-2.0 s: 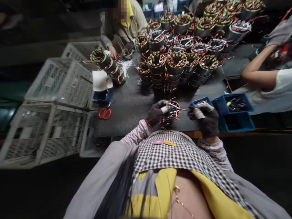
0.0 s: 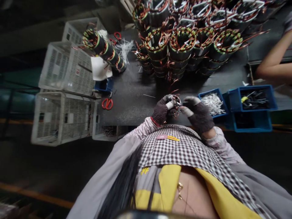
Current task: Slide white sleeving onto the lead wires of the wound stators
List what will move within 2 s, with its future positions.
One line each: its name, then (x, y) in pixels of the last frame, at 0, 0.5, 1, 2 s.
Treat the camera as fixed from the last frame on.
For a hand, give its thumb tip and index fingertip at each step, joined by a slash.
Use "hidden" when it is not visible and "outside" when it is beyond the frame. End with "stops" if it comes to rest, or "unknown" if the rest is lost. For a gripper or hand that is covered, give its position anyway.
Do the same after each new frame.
right hand: (182, 107)/(183, 103) (187, 112)/(187, 112) (189, 108)/(187, 106) (183, 113)/(183, 114)

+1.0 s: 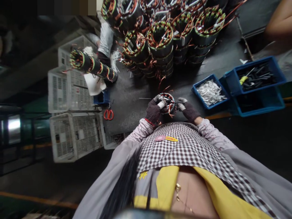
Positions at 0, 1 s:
right hand: (183, 102)/(181, 100) (179, 107)/(179, 109)

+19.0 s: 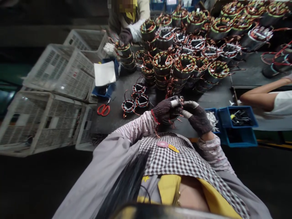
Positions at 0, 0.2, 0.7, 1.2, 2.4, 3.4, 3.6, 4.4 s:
wound stator with long red leads: (172, 110) (172, 110) (174, 112) (172, 112) (166, 113) (179, 112) (177, 112) (175, 113)
bunch of thin black sleeves: (182, 109) (184, 110) (189, 116) (188, 115) (188, 116) (189, 113) (194, 118) (182, 115)
left hand: (184, 102)/(182, 100) (183, 100)/(180, 99) (184, 102)/(176, 103) (185, 104)/(177, 103) (177, 107)/(176, 106) (190, 111)/(181, 103) (185, 103)/(178, 100) (184, 110)/(179, 104)
right hand: (179, 110)/(180, 106) (186, 109)/(189, 107) (191, 114)/(194, 115) (189, 116)/(188, 115) (190, 112)/(196, 112) (190, 114)/(192, 106) (194, 114)/(193, 113) (179, 120)/(177, 120)

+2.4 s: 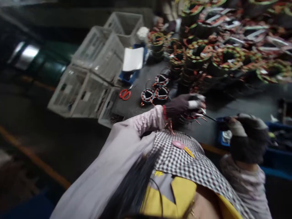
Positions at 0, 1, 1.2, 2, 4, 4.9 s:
wound stator with long red leads: (191, 111) (207, 113) (205, 113) (198, 113) (194, 113) (187, 113)
bunch of thin black sleeves: (216, 120) (219, 117) (223, 125) (204, 117) hidden hidden
left hand: (206, 107)/(206, 105) (224, 115)/(212, 103) (219, 104)/(209, 99) (214, 113)/(208, 104) (190, 105)/(195, 97) (183, 117)/(190, 115)
right hand: (221, 116)/(228, 118) (221, 119)/(225, 110) (225, 120)/(222, 118) (198, 122)/(197, 122) (204, 111)/(204, 110) (194, 103)/(195, 101)

